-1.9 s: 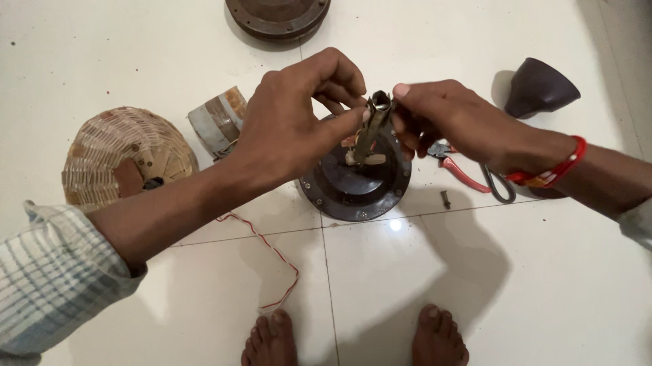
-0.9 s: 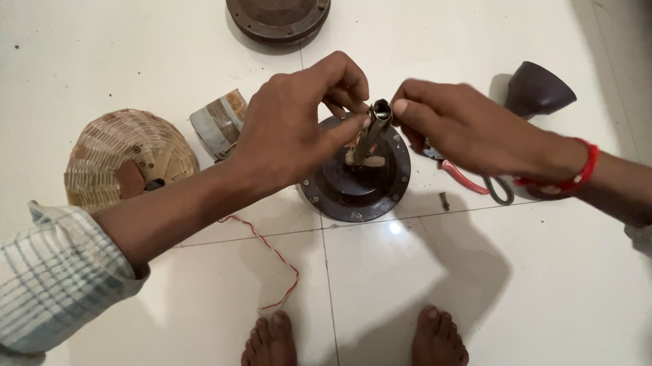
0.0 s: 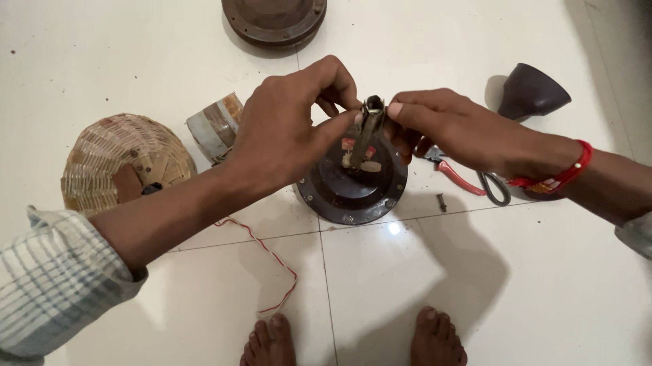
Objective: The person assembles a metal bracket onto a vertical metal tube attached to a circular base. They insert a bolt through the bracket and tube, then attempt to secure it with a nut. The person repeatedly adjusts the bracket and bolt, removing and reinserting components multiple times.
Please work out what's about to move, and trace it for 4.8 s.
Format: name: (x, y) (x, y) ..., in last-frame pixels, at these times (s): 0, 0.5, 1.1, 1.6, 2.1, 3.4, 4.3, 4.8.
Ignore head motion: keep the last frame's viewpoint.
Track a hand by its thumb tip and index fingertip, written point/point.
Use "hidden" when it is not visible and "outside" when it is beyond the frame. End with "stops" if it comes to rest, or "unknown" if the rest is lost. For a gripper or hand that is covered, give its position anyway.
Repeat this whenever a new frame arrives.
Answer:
left hand: (361, 116)/(347, 101) (362, 115)/(350, 100) (362, 113)/(349, 103) (362, 111)/(354, 96) (364, 114)/(355, 102) (360, 116)/(353, 104) (359, 110)/(357, 100) (353, 104)/(354, 104)
right hand: (397, 105)/(398, 145) (392, 104)/(406, 144) (395, 102)/(399, 145) (400, 95)/(398, 140) (392, 99)/(397, 145) (395, 100)/(415, 139) (391, 123)/(397, 111) (391, 114)/(390, 107)

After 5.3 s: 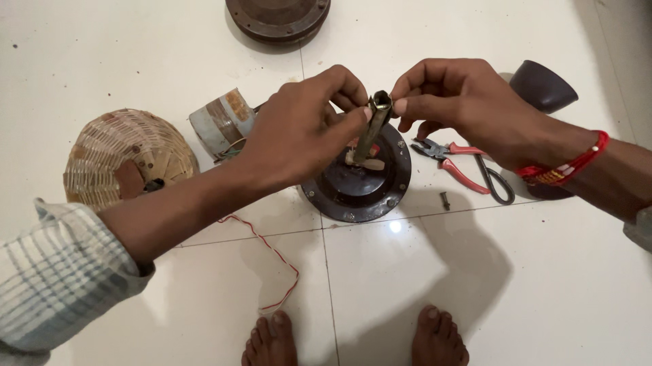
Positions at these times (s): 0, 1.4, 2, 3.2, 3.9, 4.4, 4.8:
dark metal bracket plate with holes: (369, 115) (369, 114) (368, 115) (368, 116) (367, 117) (363, 112) (353, 122)
silver metal bracket plate with holes: (389, 113) (389, 114) (389, 116) (388, 115) (390, 118) (394, 127) (396, 146)
short metal bolt: (381, 106) (381, 107) (381, 108) (381, 107) (379, 109) (371, 107) (358, 114)
left hand: (363, 117)/(356, 109) (364, 108)/(362, 137) (363, 100)/(358, 121) (366, 99)/(357, 130) (363, 104)/(357, 129) (359, 101)/(354, 131) (345, 105)/(334, 136)
right hand: (402, 108)/(397, 108) (399, 100)/(394, 111) (400, 115)/(400, 104) (404, 120)/(400, 114) (393, 128)/(389, 105) (400, 98)/(396, 119) (389, 127)/(382, 139)

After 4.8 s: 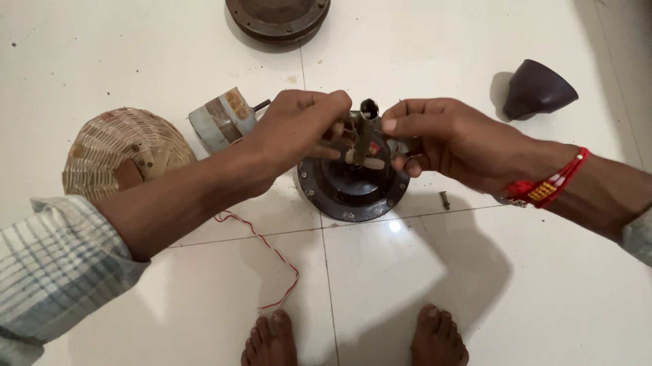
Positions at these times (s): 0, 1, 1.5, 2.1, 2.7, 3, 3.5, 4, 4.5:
dark metal bracket plate with holes: (352, 122) (352, 121) (351, 126) (353, 121) (355, 119) (356, 116) (361, 115) (369, 110) (367, 107)
silver metal bracket plate with holes: (395, 145) hidden hidden (441, 208) (431, 210) stops
short metal bolt: (358, 114) (357, 111) (358, 109) (362, 106) (365, 104) (366, 102) (370, 99) (376, 93) (375, 88)
left hand: (345, 105)/(333, 136) (340, 110)/(345, 137) (340, 106)/(333, 132) (342, 100)/(338, 127) (347, 96)/(338, 123) (346, 92)/(342, 121) (356, 88)/(348, 116) (361, 82)/(353, 110) (360, 78)/(352, 104)
right hand: (389, 127)/(381, 139) (371, 141)/(379, 139) (379, 151)/(388, 159) (436, 216)/(426, 205) (447, 194)/(453, 187) (446, 199)/(448, 185) (410, 251)/(399, 236) (403, 313)/(390, 290) (406, 329)/(419, 330)

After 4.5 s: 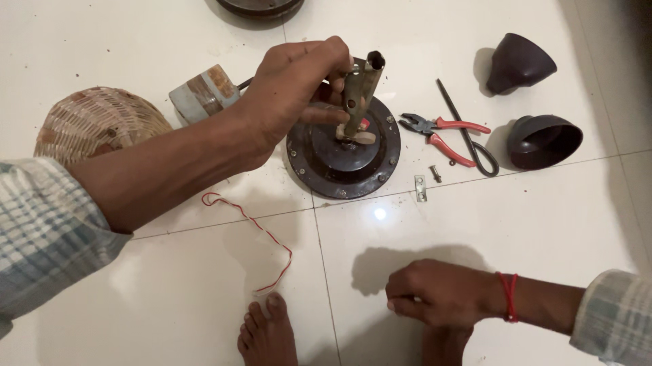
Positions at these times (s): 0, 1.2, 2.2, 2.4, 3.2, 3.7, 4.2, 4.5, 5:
dark metal bracket plate with holes: (354, 86) (374, 65) (363, 35) (356, 32) (323, 34) (329, 39) (324, 62) (310, 76) (331, 89)
short metal bolt: (361, 67) (386, 45) (373, 12) (367, 8) (332, 11) (337, 17) (335, 44) (339, 51) (345, 61)
left hand: (346, 57)/(338, 84) (367, 35)/(348, 63) (353, 8)/(343, 33) outside/(338, 27) (311, 0)/(303, 35) (316, 7)/(310, 41) (317, 33)/(320, 57) (321, 47)/(305, 64) (332, 74)/(335, 69)
right hand: (397, 308)/(410, 309) outside (430, 275)/(428, 286) (443, 247)/(454, 261) (425, 197)/(433, 209) (439, 219)/(447, 222) (446, 171)/(450, 167) (440, 179)/(438, 174) (424, 201)/(404, 191)

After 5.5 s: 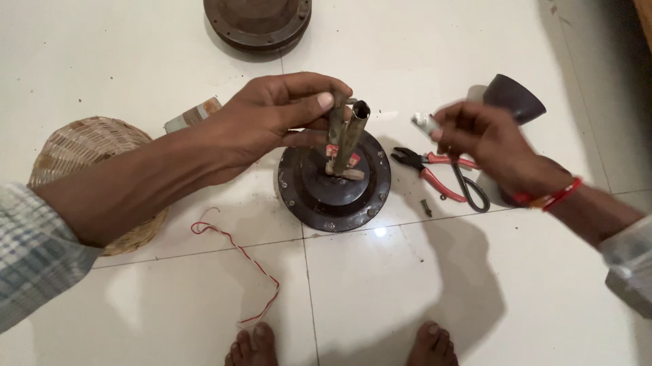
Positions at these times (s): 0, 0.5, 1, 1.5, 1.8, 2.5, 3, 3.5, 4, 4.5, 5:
dark metal bracket plate with holes: (337, 118) (336, 120) (338, 124) (336, 122) (339, 120) (335, 124) (322, 116) (347, 148) (354, 140) (365, 122) (324, 91)
silver metal bracket plate with holes: (426, 125) (399, 104) (409, 94) (414, 108) (414, 115) (407, 115) (400, 123) (411, 116) (413, 124) hidden hidden
short metal bolt: (348, 101) (349, 105) (353, 110) (351, 108) (354, 106) (350, 110) (336, 103) (360, 127) (364, 122) (369, 117) (396, 172)
left hand: (329, 97)/(348, 98) (332, 99)/(345, 105) (335, 102)/(351, 108) (334, 101)/(349, 108) (336, 100)/(351, 108) (334, 102)/(349, 113) (310, 101)/(331, 108) (349, 130)/(361, 133) (358, 121)/(372, 113) (351, 130)/(372, 119) (316, 96)/(323, 86)
right hand: (435, 133)/(430, 123) (409, 116)/(404, 117) (420, 110)/(409, 78) (419, 110)/(392, 99) (419, 120)/(390, 110) (407, 110)/(379, 121) (392, 125)/(381, 126) (371, 150)/(381, 134) (371, 132)/(375, 112) (371, 133)/(394, 120) (402, 192)/(414, 184)

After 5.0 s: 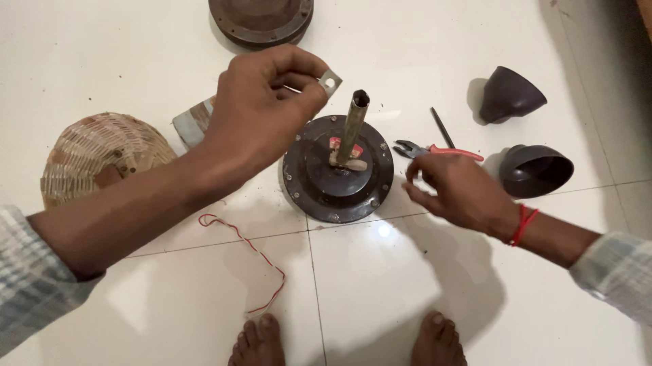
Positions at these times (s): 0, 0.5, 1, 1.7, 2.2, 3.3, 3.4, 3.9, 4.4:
dark metal bracket plate with holes: (326, 87) (312, 96) (313, 100) (324, 102) (321, 104) (336, 102) (324, 96) (335, 101) hidden
silver metal bracket plate with holes: hidden hidden (440, 147) (429, 94) (427, 87) (427, 78) stops
short metal bolt: (398, 165) (426, 219) stops
metal bolt with nut on its end: (429, 201) (430, 201) (421, 179) (387, 100) (385, 88) (387, 76) stops
left hand: (318, 93)/(325, 83) (311, 87)/(316, 84) (304, 93)/(324, 105) (383, 129)/(380, 117) (378, 111)/(375, 116) (372, 101)/(362, 98) (378, 99)/(364, 93) (384, 92)/(386, 102) (374, 89)/(363, 123)
right hand: (405, 188)/(416, 181) (430, 197)/(436, 187) (425, 158)/(434, 176) (399, 98)/(390, 107) (397, 89)/(377, 95) (397, 80)/(379, 89) (397, 81)/(376, 88) (395, 81)/(377, 90) (397, 75)/(377, 83)

